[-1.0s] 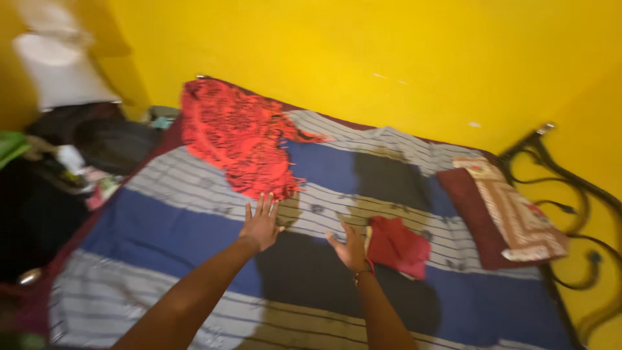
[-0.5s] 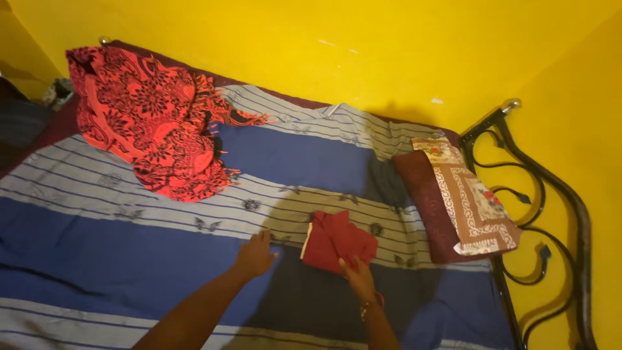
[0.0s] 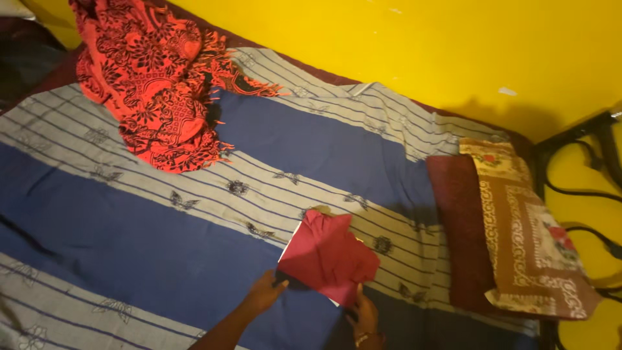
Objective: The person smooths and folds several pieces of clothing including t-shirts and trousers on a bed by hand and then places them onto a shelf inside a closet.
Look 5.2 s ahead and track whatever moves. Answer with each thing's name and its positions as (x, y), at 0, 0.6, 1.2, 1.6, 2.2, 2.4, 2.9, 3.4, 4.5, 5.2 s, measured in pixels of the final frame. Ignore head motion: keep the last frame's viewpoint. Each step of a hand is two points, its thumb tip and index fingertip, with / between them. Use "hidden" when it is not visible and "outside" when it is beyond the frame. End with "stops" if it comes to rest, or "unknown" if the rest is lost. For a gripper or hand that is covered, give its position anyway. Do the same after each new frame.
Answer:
folded dark red garment: (328, 258) (312, 244) (94, 267) outside outside outside outside hidden hidden hidden
left hand: (287, 281)/(275, 271) (259, 286)/(259, 290) (32, 277)/(85, 243) outside outside outside outside unknown
right hand: (361, 282)/(355, 287) (318, 254)/(328, 236) (113, 315)/(170, 261) outside unknown

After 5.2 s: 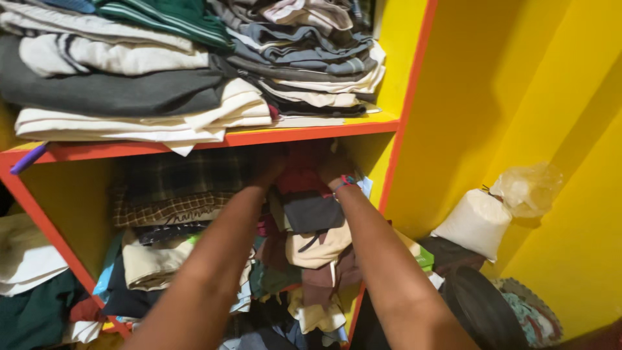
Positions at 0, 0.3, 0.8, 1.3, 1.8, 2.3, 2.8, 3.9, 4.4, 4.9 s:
folded dark red garment: (303, 173) (305, 157) (296, 150) (296, 150) (296, 150) hidden hidden hidden hidden hidden
left hand: (288, 147)/(280, 136) (310, 151)/(304, 136) (319, 211)/(300, 174) outside/(396, 314) outside outside unknown
right hand: (316, 162)/(324, 146) (312, 184)/(317, 169) (362, 270)/(371, 240) outside outside unknown

